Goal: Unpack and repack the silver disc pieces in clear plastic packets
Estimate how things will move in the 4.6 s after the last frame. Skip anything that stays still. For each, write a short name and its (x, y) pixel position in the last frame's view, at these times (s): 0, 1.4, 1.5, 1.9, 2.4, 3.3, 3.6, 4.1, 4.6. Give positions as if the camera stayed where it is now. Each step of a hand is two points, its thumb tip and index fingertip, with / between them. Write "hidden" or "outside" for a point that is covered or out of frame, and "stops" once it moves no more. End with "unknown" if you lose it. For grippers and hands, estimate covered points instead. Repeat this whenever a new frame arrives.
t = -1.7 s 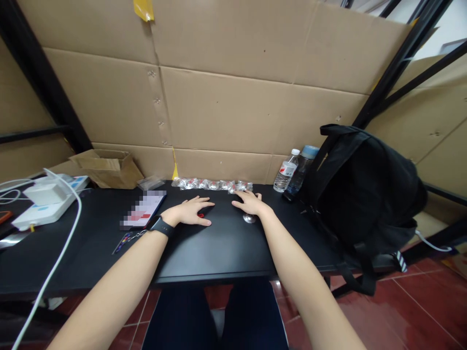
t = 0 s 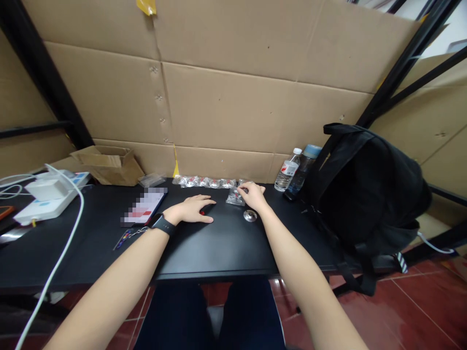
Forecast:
clear plastic packet: (236, 196) (243, 183) (239, 185) (227, 195) (179, 169) (159, 179) (153, 178) stops
short red ribbon: hidden hidden hidden hidden hidden hidden hidden (230, 196) (226, 187)
left hand: (212, 221)/(215, 203) (214, 207)/(219, 193) (214, 201)/(220, 185) (222, 202)/(224, 199) (178, 173)/(177, 173) (161, 172)/(155, 173) (191, 174)/(189, 168) (205, 186)/(207, 184) (222, 191)/(221, 189)
right hand: (239, 188)/(237, 191) (253, 174)/(249, 175) (250, 174)/(246, 177) (232, 182)/(230, 188) (236, 183)/(233, 184) (234, 197)/(234, 191) (228, 200)/(229, 190) (226, 200)/(227, 198) (221, 191)/(227, 186)

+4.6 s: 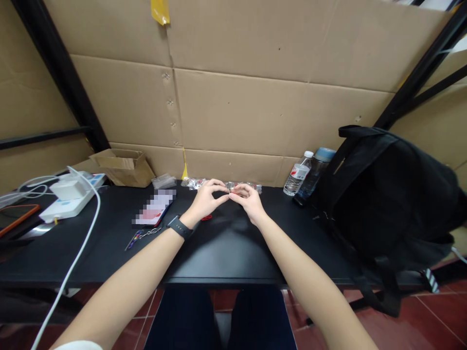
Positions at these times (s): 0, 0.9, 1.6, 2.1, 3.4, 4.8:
silver disc: (237, 193) (252, 208) (258, 220) (258, 220) (258, 220) hidden
silver disc: hidden (244, 202) (244, 202) (244, 204) (247, 209) (258, 221)
short red ribbon: (234, 192) (210, 210) (207, 216) hidden hidden hidden
short red ribbon: hidden hidden (247, 205) (244, 208) (222, 210) (207, 215)
left hand: (230, 195)/(229, 193) (204, 210)/(206, 211) (203, 212)/(205, 213) (216, 202)/(219, 202) (220, 210)/(218, 210) (207, 210)/(208, 209)
right hand: (229, 195)/(235, 190) (253, 215)/(245, 208) (255, 213)/(251, 203) (245, 203)/(243, 202) (250, 208)/(246, 206) (261, 197)/(258, 193)

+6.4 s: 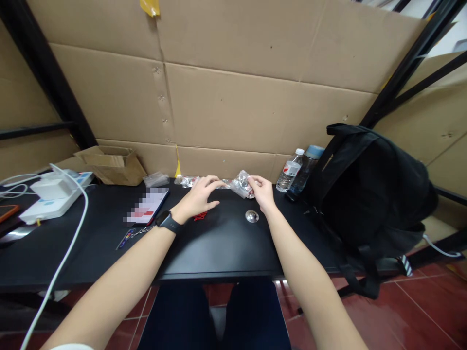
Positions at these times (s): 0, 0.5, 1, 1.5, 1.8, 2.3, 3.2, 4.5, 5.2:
clear plastic packet: (242, 185) (228, 193) (151, 164) (158, 178) (161, 176) (156, 178) stops
silver disc: (250, 194) (250, 194) (250, 194) (251, 193) (251, 193) (246, 190) (230, 196) (250, 213) (252, 216)
short red ribbon: hidden hidden hidden hidden (249, 191) (250, 191) (229, 198) (205, 212) hidden
left hand: (218, 199)/(225, 185) (222, 199)/(224, 200) (151, 170)/(151, 167) (166, 181)/(153, 169) (166, 182)/(154, 167) (206, 185)/(207, 182) (224, 198)/(224, 198) (204, 207)/(202, 210) (209, 205)/(209, 206)
right hand: (248, 177)/(247, 179) (232, 186)/(230, 188) (247, 179)/(245, 180) (251, 193)/(250, 187) (249, 198)/(248, 191) (243, 196)/(246, 188) (223, 204)/(225, 194) (253, 222)/(248, 211) (255, 198)/(251, 197)

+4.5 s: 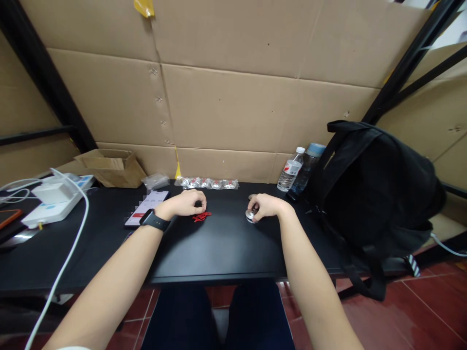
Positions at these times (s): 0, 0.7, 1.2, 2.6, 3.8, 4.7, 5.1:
clear plastic packet: (230, 184) (230, 184) (230, 184) (230, 184) (230, 184) (249, 189) (250, 194)
silver disc: hidden (253, 196) (230, 203) (254, 217) stops
short red ribbon: hidden hidden (224, 209) (205, 213) hidden hidden hidden
left hand: (204, 209)/(202, 212) (209, 206)/(209, 207) (224, 206)/(226, 206) (203, 207)/(201, 208) (208, 204)/(206, 208) (224, 206)/(222, 210) (224, 207)/(223, 210)
right hand: (254, 222)/(248, 212) (256, 198)/(251, 197) (227, 208)/(224, 206) (251, 209)/(249, 208) (238, 199)/(237, 191) (250, 197)/(247, 189) (254, 199)/(248, 190)

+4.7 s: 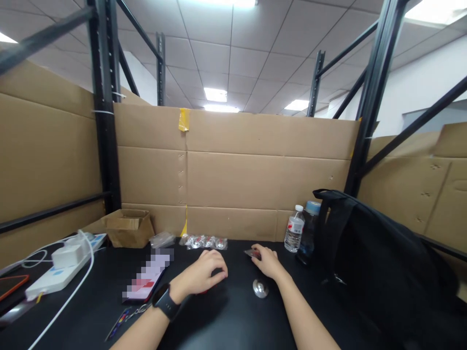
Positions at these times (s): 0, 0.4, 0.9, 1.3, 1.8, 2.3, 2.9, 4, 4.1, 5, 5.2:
clear plastic packet: (252, 253) (255, 259) (256, 253) (248, 251) (239, 257) (233, 257) (231, 264) (253, 262) (253, 263) (260, 266) (260, 266)
silver disc: hidden hidden hidden (248, 247) (242, 253) (240, 253) (233, 259) (216, 263) (215, 265) (231, 265) (232, 267)
left hand: (228, 273)/(226, 278) (228, 275)/(227, 278) (226, 274)/(225, 278) (225, 271)/(231, 255) (226, 260)/(229, 254) (218, 254)/(218, 240) (225, 261)/(227, 258) (209, 258)/(209, 264) (209, 259)/(208, 264) (222, 257)/(223, 264) (225, 257)/(226, 262)
right hand: (256, 260)/(252, 249) (260, 262)/(253, 251) (253, 252)/(255, 245) (245, 256)/(250, 243) (235, 260)/(238, 251) (234, 262)/(238, 247) (232, 267)/(231, 250) (252, 259)/(251, 240) (249, 260)/(247, 243) (224, 281)/(223, 256) (225, 277)/(223, 255)

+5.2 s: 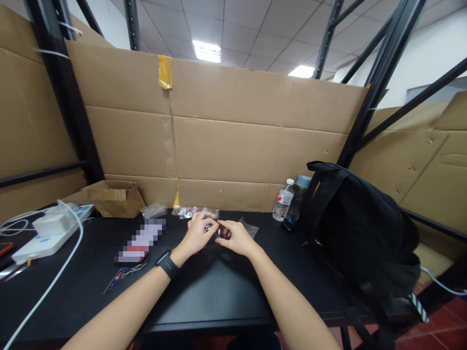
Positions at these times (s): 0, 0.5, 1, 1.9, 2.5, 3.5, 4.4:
silver disc: (223, 232) (224, 226) (229, 227) (247, 249) (247, 251) (247, 251) hidden
silver disc: (208, 229) (209, 229) (209, 229) (208, 230) (203, 233) (225, 230) (248, 246)
short red ribbon: (225, 233) (222, 230) (219, 226) (201, 246) hidden hidden hidden
short red ribbon: hidden hidden hidden hidden hidden (220, 231) (199, 246)
left hand: (216, 225)/(217, 229) (217, 227)/(220, 225) (213, 224)/(215, 225) (205, 228)/(211, 229) (204, 230)/(202, 235) (217, 230)/(218, 229) (194, 244)/(196, 246)
right hand: (216, 241)/(214, 223) (217, 234)/(220, 223) (220, 235)/(224, 223) (249, 260)/(243, 245) (239, 244)/(236, 238) (218, 241)/(218, 225) (243, 237)/(245, 234)

